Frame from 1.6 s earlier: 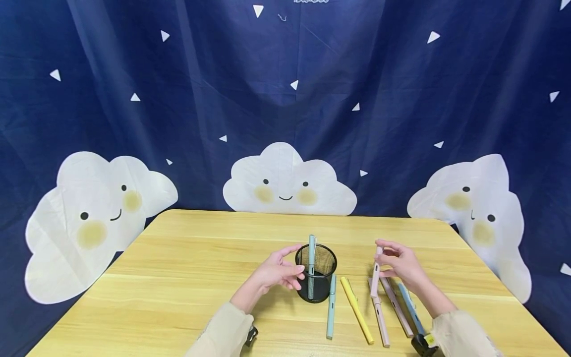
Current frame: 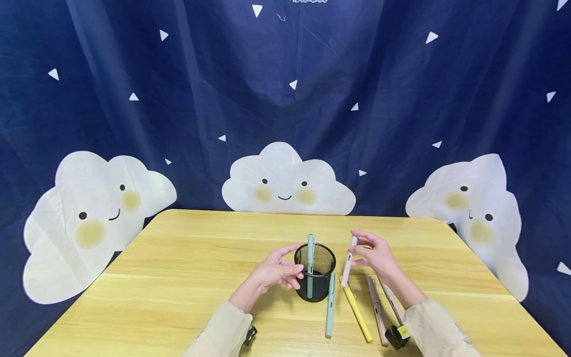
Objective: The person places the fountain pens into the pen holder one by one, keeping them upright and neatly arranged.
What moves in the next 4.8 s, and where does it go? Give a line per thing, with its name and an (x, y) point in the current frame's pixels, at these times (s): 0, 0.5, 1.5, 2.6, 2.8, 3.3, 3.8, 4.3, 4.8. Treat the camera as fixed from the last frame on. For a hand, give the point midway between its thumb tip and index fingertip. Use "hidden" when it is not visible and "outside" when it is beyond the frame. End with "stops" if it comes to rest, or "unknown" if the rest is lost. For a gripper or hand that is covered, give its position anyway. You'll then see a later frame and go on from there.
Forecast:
pale pink fountain pen: (349, 262) (341, 258) (338, 251) (327, 247) (326, 247) (321, 248) (315, 253) (315, 256) (313, 261)
right hand: (350, 242) (343, 237) (342, 232) (337, 227) (334, 228) (325, 229) (319, 232) (316, 234) (313, 235)

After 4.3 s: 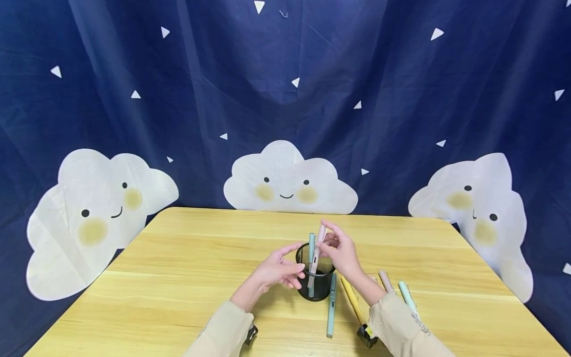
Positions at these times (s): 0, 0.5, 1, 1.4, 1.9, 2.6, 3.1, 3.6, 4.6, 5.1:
right hand: (318, 233) (315, 234) (315, 239) (317, 240) (323, 243) (331, 244) (339, 247) (347, 250) (366, 257) (376, 260)

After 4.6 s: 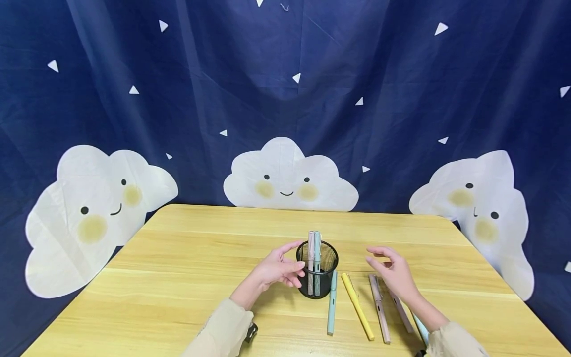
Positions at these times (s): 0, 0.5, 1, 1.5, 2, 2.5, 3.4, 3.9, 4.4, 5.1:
light blue fountain pen: (420, 327) (420, 327) (420, 327) (420, 327) (420, 327) (420, 327) (417, 316) stops
right hand: (367, 255) (377, 258) (388, 261) (393, 269) (396, 276) (402, 283) (403, 288) stops

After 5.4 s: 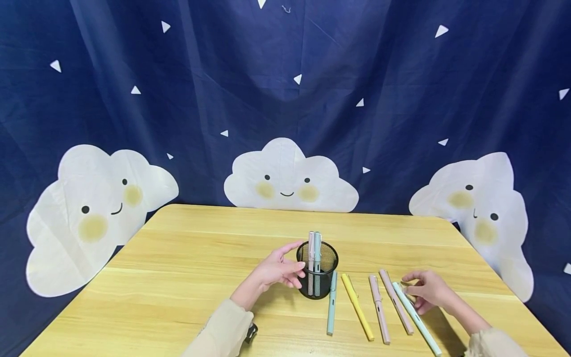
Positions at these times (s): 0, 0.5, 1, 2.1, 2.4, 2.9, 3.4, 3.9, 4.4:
light blue fountain pen: (417, 318) (417, 321) (417, 318) (404, 296) (400, 290) (388, 282) (379, 273) (370, 265) (363, 258)
right hand: (404, 290) (403, 296) (407, 292) (394, 271) (390, 268) (382, 259) (376, 251) (369, 243) (362, 238)

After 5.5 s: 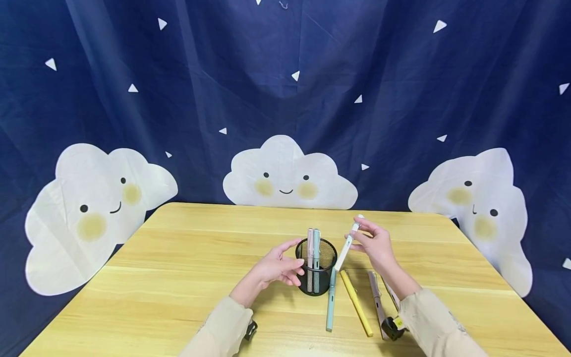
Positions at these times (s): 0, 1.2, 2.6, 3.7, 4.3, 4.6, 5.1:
light blue fountain pen: (347, 245) (336, 243) (325, 251) (323, 257) stops
right hand: (352, 225) (343, 222) (329, 229) (329, 233) (337, 237) (343, 239) (352, 243)

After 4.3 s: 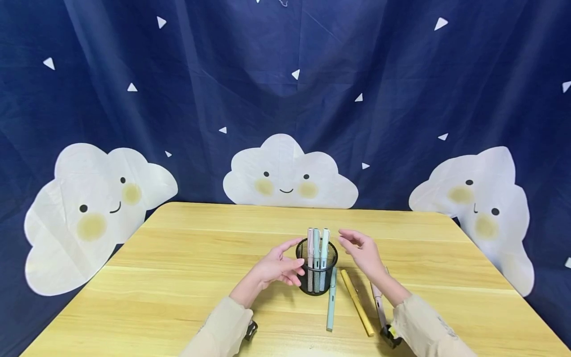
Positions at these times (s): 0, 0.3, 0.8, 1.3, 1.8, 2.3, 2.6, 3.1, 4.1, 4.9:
right hand: (338, 236) (344, 239) (352, 243) (364, 245) (374, 247) (384, 250) (391, 250) (399, 256) (391, 271) (385, 277)

